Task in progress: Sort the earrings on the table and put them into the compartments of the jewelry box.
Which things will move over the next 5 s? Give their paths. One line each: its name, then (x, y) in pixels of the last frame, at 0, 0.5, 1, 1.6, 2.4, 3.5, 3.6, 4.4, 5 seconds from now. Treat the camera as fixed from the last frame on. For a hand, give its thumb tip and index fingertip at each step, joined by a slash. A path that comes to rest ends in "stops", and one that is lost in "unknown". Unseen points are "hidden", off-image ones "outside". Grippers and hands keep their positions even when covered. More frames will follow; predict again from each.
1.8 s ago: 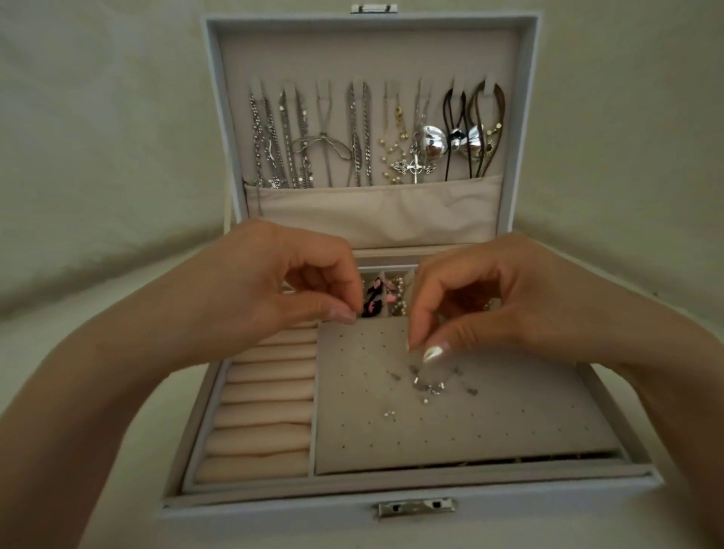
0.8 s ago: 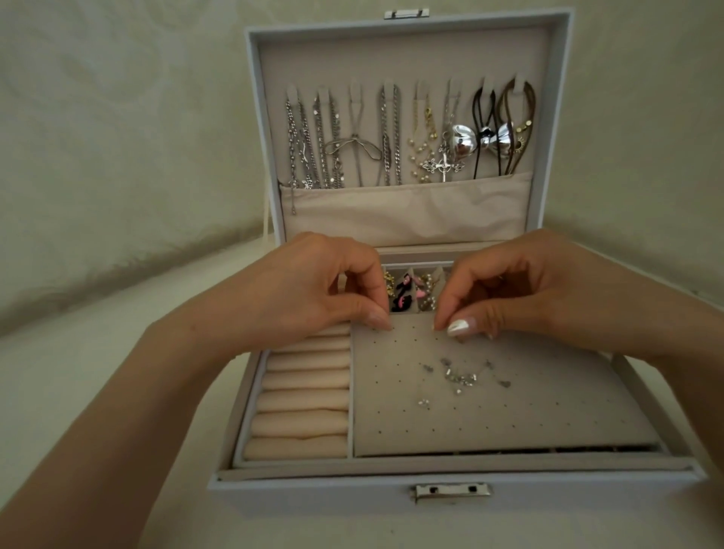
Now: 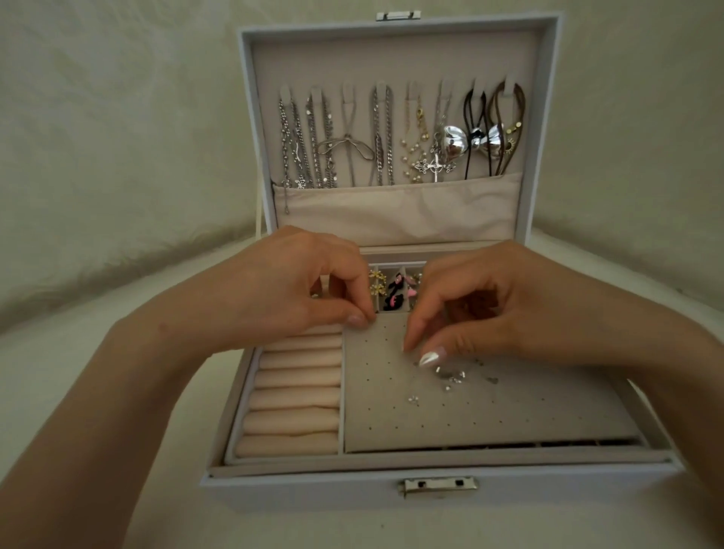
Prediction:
small silver stud earring: hidden hidden (403, 365) (402, 311) (402, 265) (393, 316) (393, 316) (388, 322) (385, 327)
small silver stud earring: (434, 357) (434, 357) (434, 357) (434, 357) hidden (418, 315) (414, 310) (410, 296) (410, 291)
left hand: (375, 328)/(382, 323) (387, 328)/(376, 326) (383, 354)/(384, 345) (416, 310)/(406, 283) (418, 274)/(415, 233) (403, 318)/(396, 313) (403, 315)/(394, 306) (399, 331)/(390, 330) (412, 308)/(396, 270)
right hand: (411, 366)/(399, 349) (404, 377)/(410, 364) (400, 371)/(405, 362) (409, 325)/(407, 319) (427, 355)/(412, 345) (418, 320)/(423, 310) (416, 316)/(421, 306) (416, 304)/(420, 295) (414, 311)/(408, 278)

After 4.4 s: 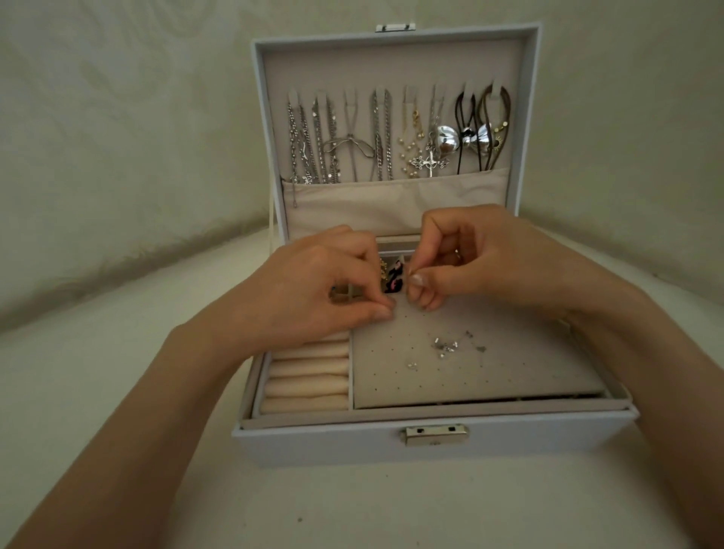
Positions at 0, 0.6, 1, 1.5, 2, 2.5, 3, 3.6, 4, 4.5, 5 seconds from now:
small silver stud earring: (408, 278) (409, 272) (409, 286) (393, 312) hidden hidden hidden hidden (388, 314) stops
small silver stud earring: (412, 366) (412, 366) (412, 366) (412, 366) (412, 366) (411, 358) (407, 262) (405, 284) (396, 288) (397, 295) (399, 304)
left hand: (400, 309)/(391, 310) (410, 288)/(396, 254) (418, 299)/(419, 277) (403, 310)/(391, 305) (403, 307)/(387, 308) (397, 305)/(386, 306) (404, 305)/(389, 304) (389, 316)/(400, 316) (376, 277)/(376, 286) (373, 280)/(381, 280) (377, 281)/(385, 281)
right hand: (414, 286)/(418, 278) (412, 291)/(407, 262) (414, 303)/(422, 261) (423, 370)/(411, 342) (425, 358)/(416, 341) (405, 356)/(404, 345) (413, 270)/(411, 264) (408, 286)/(408, 278) (399, 290)/(395, 285) (394, 299)/(395, 290) (400, 315)/(389, 303)

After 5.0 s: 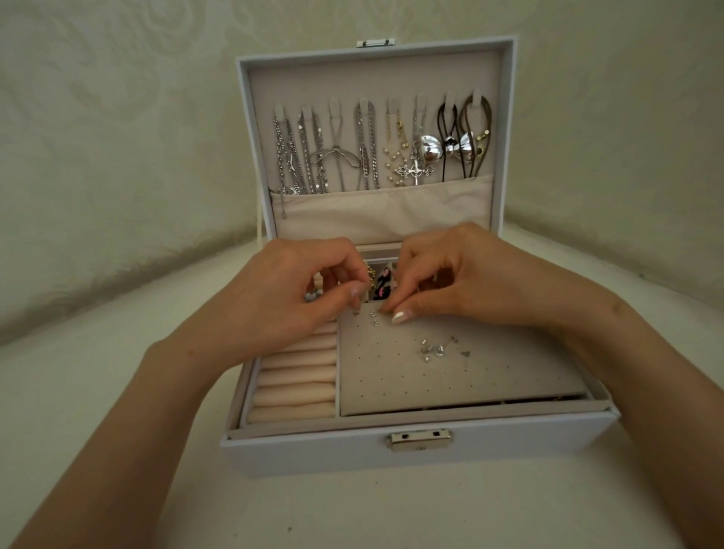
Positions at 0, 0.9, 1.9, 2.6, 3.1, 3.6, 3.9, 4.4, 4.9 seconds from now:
small silver stud earring: (425, 343) (404, 333) (385, 287) (381, 295) (376, 282) (407, 304) hidden hidden hidden
small silver stud earring: (425, 350) (425, 350) (425, 350) (420, 339) (416, 331) (428, 268) (431, 267) (424, 263) (415, 282)
left hand: (364, 289)/(372, 288) (385, 289)/(382, 281) (408, 310)/(392, 277) (400, 308)/(391, 282) (384, 288)/(385, 276) (417, 308)/(408, 300) (417, 306)/(415, 295) (428, 315)/(417, 308) (417, 285)/(419, 256)
right hand: (387, 322)/(376, 310) (404, 338)/(401, 332) (397, 301)/(386, 295) (411, 370)/(412, 352) (416, 333)/(419, 322) (431, 269)/(425, 263) (433, 271)/(422, 251) (426, 267)/(415, 235) (419, 287)/(404, 224)

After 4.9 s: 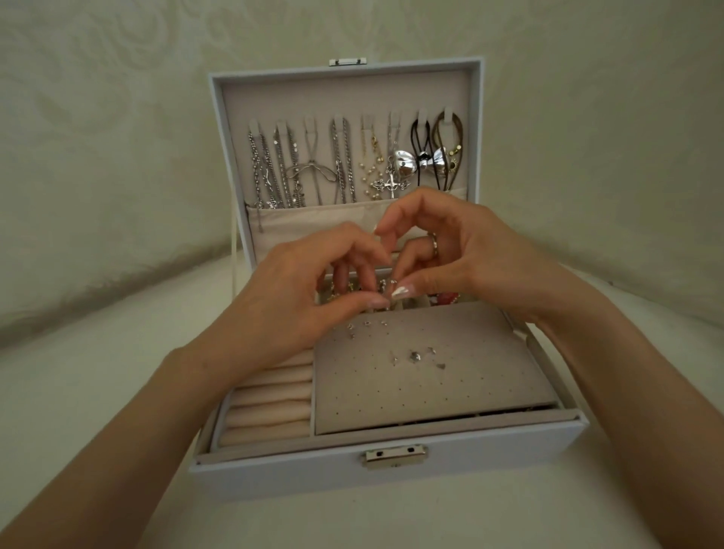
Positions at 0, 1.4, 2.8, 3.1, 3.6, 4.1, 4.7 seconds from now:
small silver stud earring: (390, 295) (369, 284) (408, 312) (407, 314) (405, 317) stops
small silver stud earring: (395, 360) (395, 360) (436, 285) (416, 308) (411, 321) (409, 325) (418, 292)
left hand: (391, 299)/(393, 270) (370, 285)/(370, 279) (416, 319)/(413, 310) (415, 328)/(406, 323) (398, 320)/(398, 329) (393, 279)/(389, 274) (428, 292)/(415, 289)
right hand: (394, 301)/(378, 239) (401, 384)/(389, 354) (443, 292)/(435, 284) (417, 315)/(416, 302) (409, 326)/(409, 316) (405, 327)/(408, 317) (422, 297)/(427, 271)

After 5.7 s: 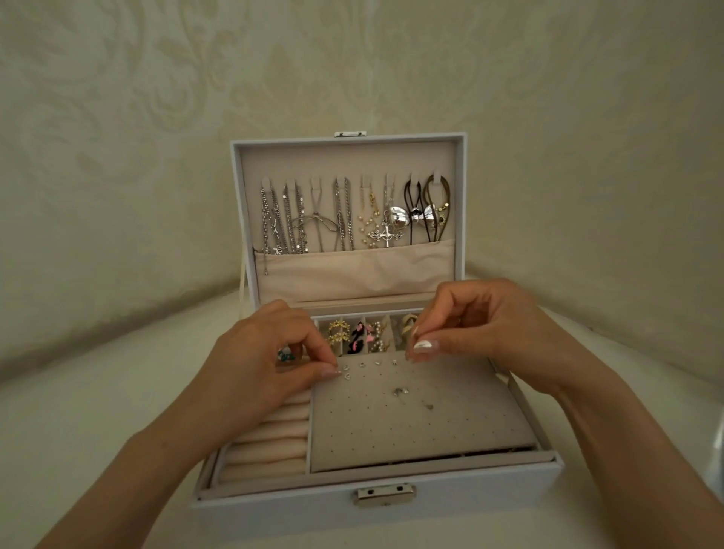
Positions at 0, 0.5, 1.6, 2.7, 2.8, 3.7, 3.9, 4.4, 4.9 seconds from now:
small silver stud earring: (413, 344) (414, 344) (406, 335) (371, 379) (370, 378) (364, 374) stops
crystal stud earring: (398, 392) (398, 392) (398, 392) (405, 385) (406, 380) (411, 377) (408, 375) (397, 352) (397, 360)
left hand: (343, 374)/(337, 354) (339, 372)/(335, 356) (409, 339)/(401, 334) (381, 381)/(374, 373) (378, 382)/(375, 380) (376, 345)/(371, 349) (389, 362)/(386, 353) (415, 367)/(401, 344) (416, 380)/(402, 352)
right hand: (421, 352)/(420, 343) (422, 349)/(408, 338) (410, 367)/(413, 330) (404, 385)/(409, 380) (406, 381)/(414, 377) (410, 374)/(410, 373) (409, 375)/(411, 371) (406, 354)/(399, 350) (401, 366)/(400, 358)

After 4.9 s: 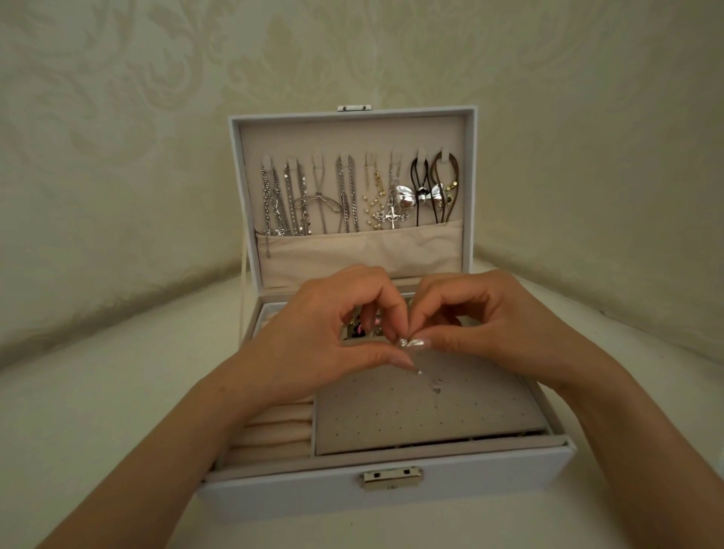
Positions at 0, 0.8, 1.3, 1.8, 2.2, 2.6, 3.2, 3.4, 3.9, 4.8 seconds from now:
crystal stud earring: (404, 342) (390, 299) (404, 309) (415, 335) (425, 338) (423, 340) (419, 343) (419, 343) (419, 343) hidden
small silver stud earring: (419, 371) (414, 379) (417, 358) (432, 306) (443, 286) (448, 283) (430, 301) (422, 304) (410, 302) (408, 306)
left hand: (423, 363)/(409, 334) (396, 309)/(392, 298) (407, 314)/(406, 308) (421, 339)/(417, 331) (430, 340)/(423, 334) (438, 353)/(425, 354) (433, 297)/(412, 269) (422, 315)/(417, 293) (425, 305)/(428, 274) (415, 311)/(423, 302)
right hand: (408, 349)/(407, 340) (409, 385)/(409, 371) (411, 362)/(416, 353) (435, 309)/(433, 291) (449, 288)/(442, 281) (444, 283)/(435, 274) (420, 309)/(426, 262) (414, 314)/(416, 286) (424, 342)/(427, 327) (420, 384)/(420, 369)

